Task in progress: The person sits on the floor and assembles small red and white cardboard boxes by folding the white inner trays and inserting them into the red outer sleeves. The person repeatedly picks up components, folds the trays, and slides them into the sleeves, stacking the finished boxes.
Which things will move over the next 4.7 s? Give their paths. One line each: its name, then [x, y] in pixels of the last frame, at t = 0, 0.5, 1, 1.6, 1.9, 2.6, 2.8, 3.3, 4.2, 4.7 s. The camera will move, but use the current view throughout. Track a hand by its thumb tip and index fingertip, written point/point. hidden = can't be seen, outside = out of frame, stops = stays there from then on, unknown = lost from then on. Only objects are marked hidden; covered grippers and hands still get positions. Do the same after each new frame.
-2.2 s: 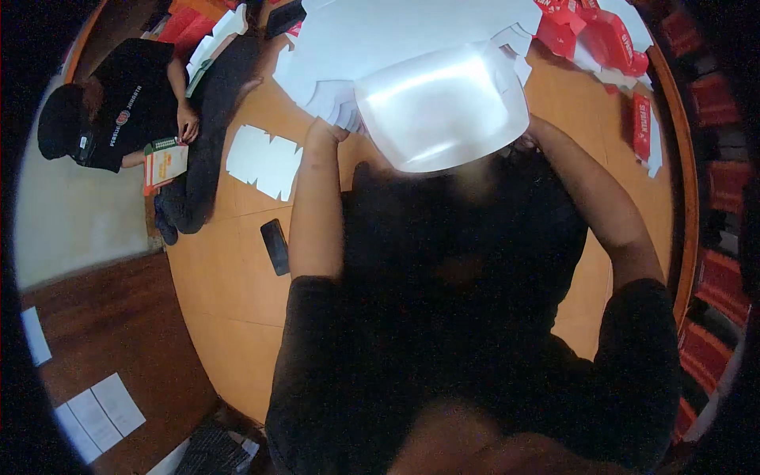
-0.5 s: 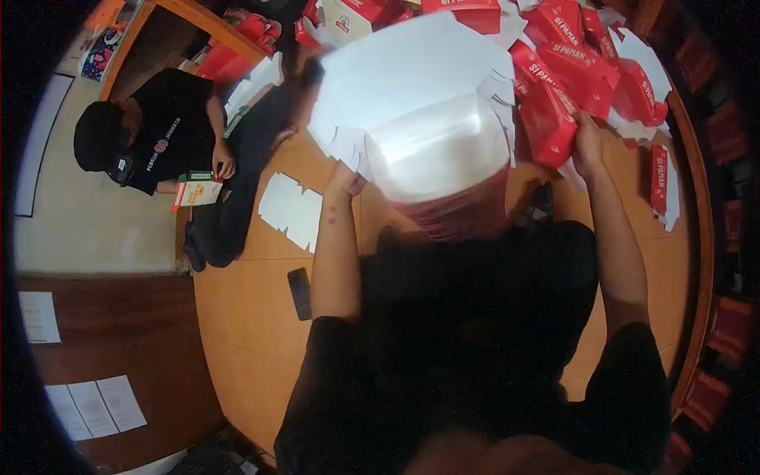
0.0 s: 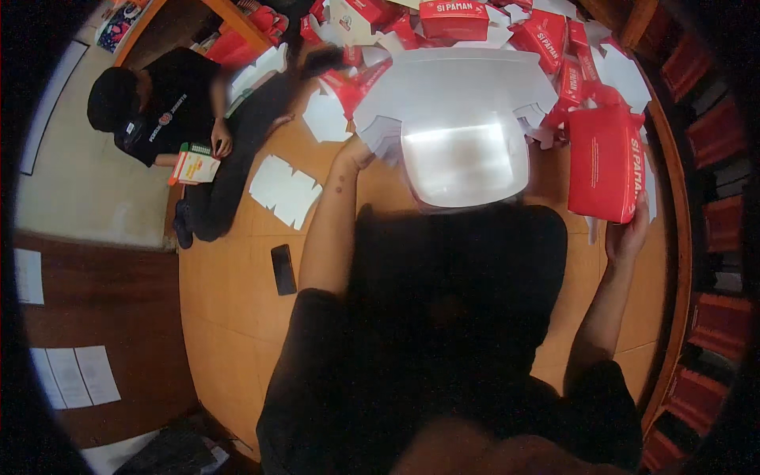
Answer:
stack of nested red and white boxes: [457, 142] [484, 224] [464, 238] [424, 201] [424, 201] [424, 201] [424, 201] [464, 196] [464, 156] [439, 77]
red box with open lid: [603, 160] [617, 189] [526, 98] [343, 329] [369, 342] [594, 355] [584, 346] [547, 308] [560, 251] [540, 79]
left hand: [391, 127]/[402, 128] [434, 164]/[447, 170] [381, 142]/[403, 127] [338, 308]/[340, 276] [329, 334]/[340, 315] [398, 328]/[393, 306] [425, 292]/[426, 283] [381, 131]/[393, 130] [426, 139]/[447, 147] [437, 102]/[429, 102]
right hand: [642, 194]/[630, 175] [645, 215]/[636, 199] [568, 195]/[553, 184] [435, 283]/[416, 237] [462, 313]/[451, 293] [585, 282]/[584, 259] [559, 294]/[556, 282] [552, 302]/[548, 296] [588, 237]/[579, 234] [565, 38]/[554, 41]

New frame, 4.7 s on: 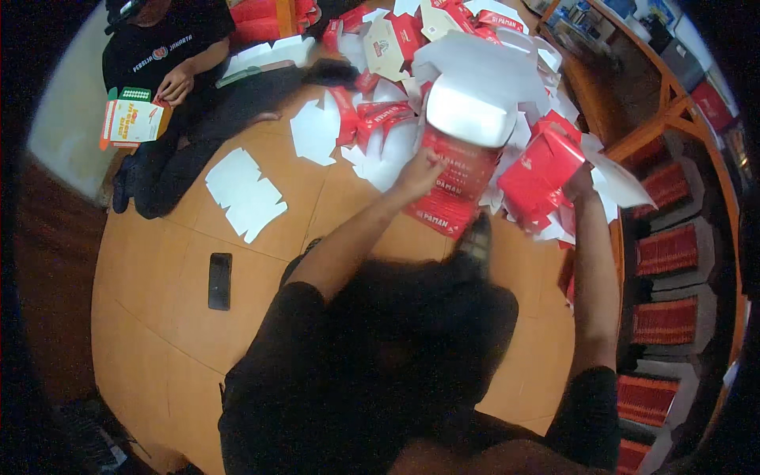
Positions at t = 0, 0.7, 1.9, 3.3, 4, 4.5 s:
stack of nested red and white boxes: [465, 142] [454, 148] [443, 123] [452, 131] [447, 121] [466, 104]
red box with open lid: [549, 176] [530, 260] [503, 174] stops
left hand: [444, 162]/[433, 160] [412, 202]/[399, 210] [421, 168]/[416, 163] [429, 168]/[438, 161] [433, 183]/[437, 179] [434, 133]/[417, 131]
right hand: [577, 145]/[564, 144] [531, 282]/[539, 288] [480, 144]/[472, 144] [502, 159]/[490, 151] [496, 162]/[481, 154] [470, 157]/[469, 149]

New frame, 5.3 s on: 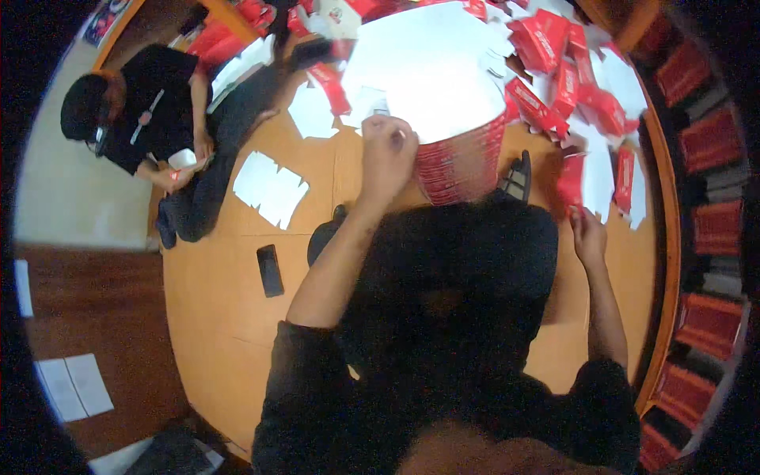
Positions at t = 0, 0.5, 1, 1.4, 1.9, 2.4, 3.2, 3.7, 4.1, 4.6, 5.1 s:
stack of nested red and white boxes: [449, 119] [450, 153] [442, 143] [442, 137] [439, 140] [438, 143] [445, 150] [443, 148] [446, 134] [455, 123] [458, 116]
red box with open lid: [585, 178] [429, 77] [437, 86] [439, 92] [440, 108] [439, 110] [451, 112] [447, 115] [444, 100] hidden hidden
red box with open lid: [603, 107] hidden hidden hidden hidden hidden hidden hidden hidden [605, 117] [590, 144]
left hand: [413, 135]/[409, 133] [421, 148]/[415, 135] [416, 148]/[417, 141] [421, 151]/[422, 144] [428, 154]/[429, 147] [431, 151]/[432, 144] [413, 127]/[424, 117] [418, 126]/[422, 114] [406, 123]/[408, 116] [400, 120]/[402, 125] [392, 136]/[399, 132]
right hand: [574, 214]/[575, 208] [475, 112]/[474, 106] [483, 125]/[476, 120] [492, 132]/[479, 125] [410, 80]/[430, 77] [421, 91]/[444, 93] [434, 104]/[452, 108] [415, 91]/[431, 112] [476, 56]/[471, 71] [584, 128]/[595, 125] [595, 172]/[596, 165]

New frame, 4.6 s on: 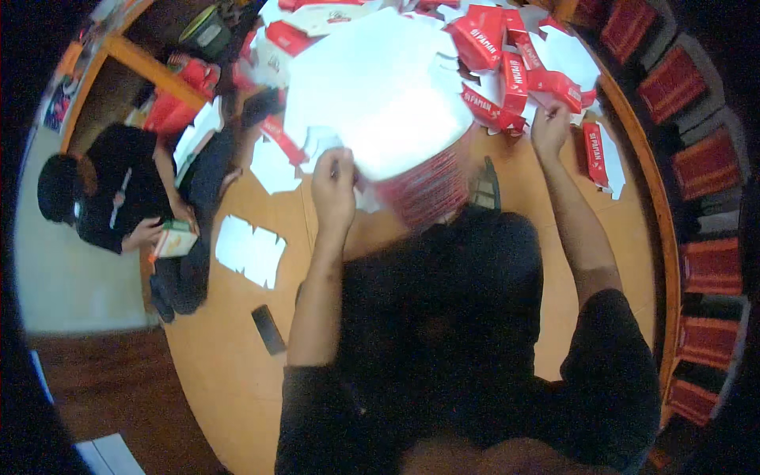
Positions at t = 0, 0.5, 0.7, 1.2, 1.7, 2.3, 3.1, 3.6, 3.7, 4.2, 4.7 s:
stack of nested red and white boxes: [401, 142] [401, 134] [401, 141] [393, 141] [391, 179] [387, 174] [410, 164] [411, 137] [421, 136] [416, 144] [413, 138]
red box with open lid: [553, 89] [546, 122] [553, 146] [491, 62] [371, 95] [397, 113] [414, 118] [412, 117] [423, 116] [411, 127] [414, 123]
small red box with open lid: [598, 154] [598, 154] [598, 154] [598, 154] [598, 154] [598, 154] [598, 154] [590, 157] [607, 161] [586, 182] [568, 203]
red box with open lid: [514, 83] [514, 83] [514, 83] [514, 83] [514, 83] [514, 83] [514, 83] [514, 83] [514, 83] [514, 83] [503, 103]
left hand: [345, 155]/[350, 159] [340, 173]/[347, 167] [341, 173]/[344, 163] [351, 162]/[356, 152] [368, 167]/[367, 158] [385, 183]/[384, 174] [400, 193]/[402, 184] [389, 191]/[391, 188] [378, 193]/[381, 189] [374, 197]/[369, 195] [384, 198]/[384, 195]
right hand: [537, 107]/[547, 101] [561, 148]/[560, 141] [569, 196]/[571, 190] [519, 141]/[508, 127] [405, 138]/[403, 125] [408, 168]/[407, 153] [357, 131]/[394, 134] [623, 151]/[632, 154] [609, 157]/[623, 158] [569, 213]/[577, 203] [529, 99]/[530, 99]

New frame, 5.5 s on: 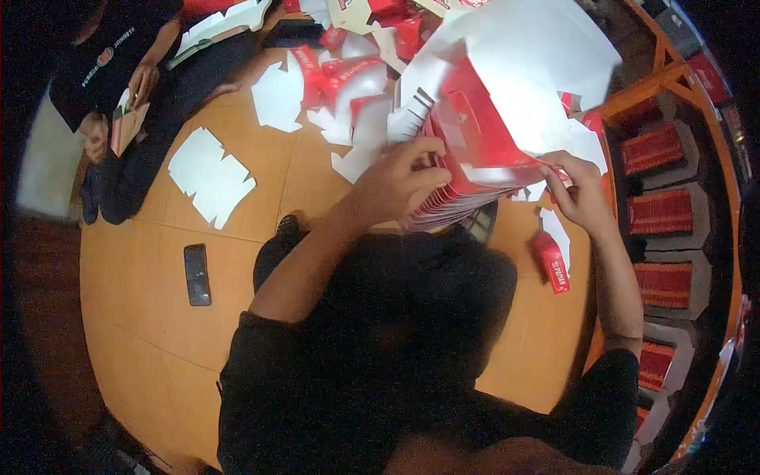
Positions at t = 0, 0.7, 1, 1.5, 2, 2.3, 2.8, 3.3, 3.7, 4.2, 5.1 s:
stack of nested red and white boxes: [463, 172] [454, 189] [453, 186] [452, 178] [463, 174] [471, 175] [471, 172] [481, 156] [521, 157] [532, 135] [442, 111]
red box with open lid: [511, 107] [489, 143] [484, 151] [438, 163] [445, 151] [466, 151] [504, 133] [529, 136] [509, 136] [457, 109] hidden
red box with white interior: [597, 159] [597, 159] [597, 159] [597, 159] [597, 159] [597, 159] [597, 159] [597, 159] [597, 159] [582, 158] [587, 225]
left hand: [432, 187]/[442, 179] [435, 192]/[449, 186] [435, 194]/[450, 186] [439, 203]/[455, 192] [439, 186]/[459, 169] [440, 170]/[456, 154] [426, 168]/[441, 157] [420, 161]/[438, 150] [419, 169]/[447, 145] [406, 126]/[406, 99] [384, 36]/[396, 50]
right hand: [547, 169]/[538, 161] [539, 178]/[536, 170] [494, 178]/[504, 166] [476, 189]/[491, 183] [468, 124]/[484, 125] [473, 131]/[486, 130] [447, 118]/[467, 129] [544, 119]/[540, 129] [557, 156]/[552, 160] [546, 176]/[549, 174] [522, 270]/[519, 268]

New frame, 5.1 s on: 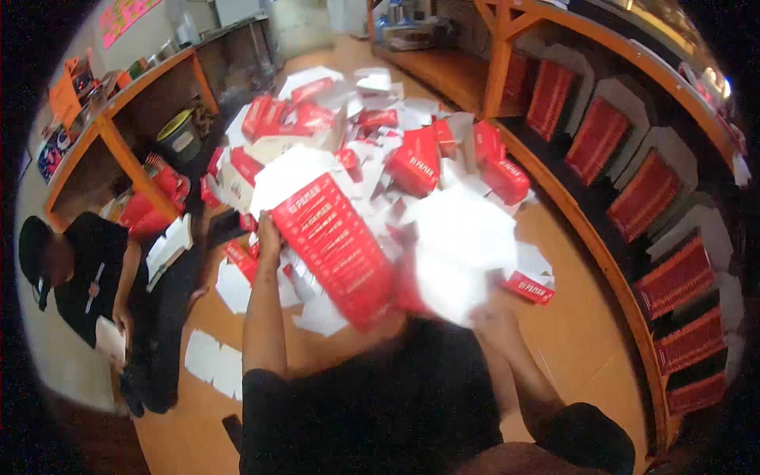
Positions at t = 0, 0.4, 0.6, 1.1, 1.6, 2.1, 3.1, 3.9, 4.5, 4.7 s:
stack of nested red and white boxes: [330, 243] [349, 316] stops
red box with white interior: [457, 252] [356, 327] [355, 401] [376, 450] [370, 454] [362, 461] [361, 466] [363, 465] [360, 459] [350, 456]
left hand: [266, 212]/[281, 217] [283, 345]/[293, 328] [337, 406]/[317, 384] [361, 446]/[368, 414] [349, 430]/[345, 422] [348, 421]/[349, 420] [399, 461]/[396, 463] [361, 431]/[364, 431] [357, 458]/[349, 446] [328, 454]/[332, 449]
right hand: [477, 316]/[475, 317] [439, 352]/[437, 351] [425, 403]/[427, 401] [466, 371]/[430, 373] [400, 395]/[408, 358] [409, 390]/[406, 366] [416, 458]/[405, 440] [413, 469]/[383, 433] [460, 381]/[426, 377] [463, 382]/[426, 378]

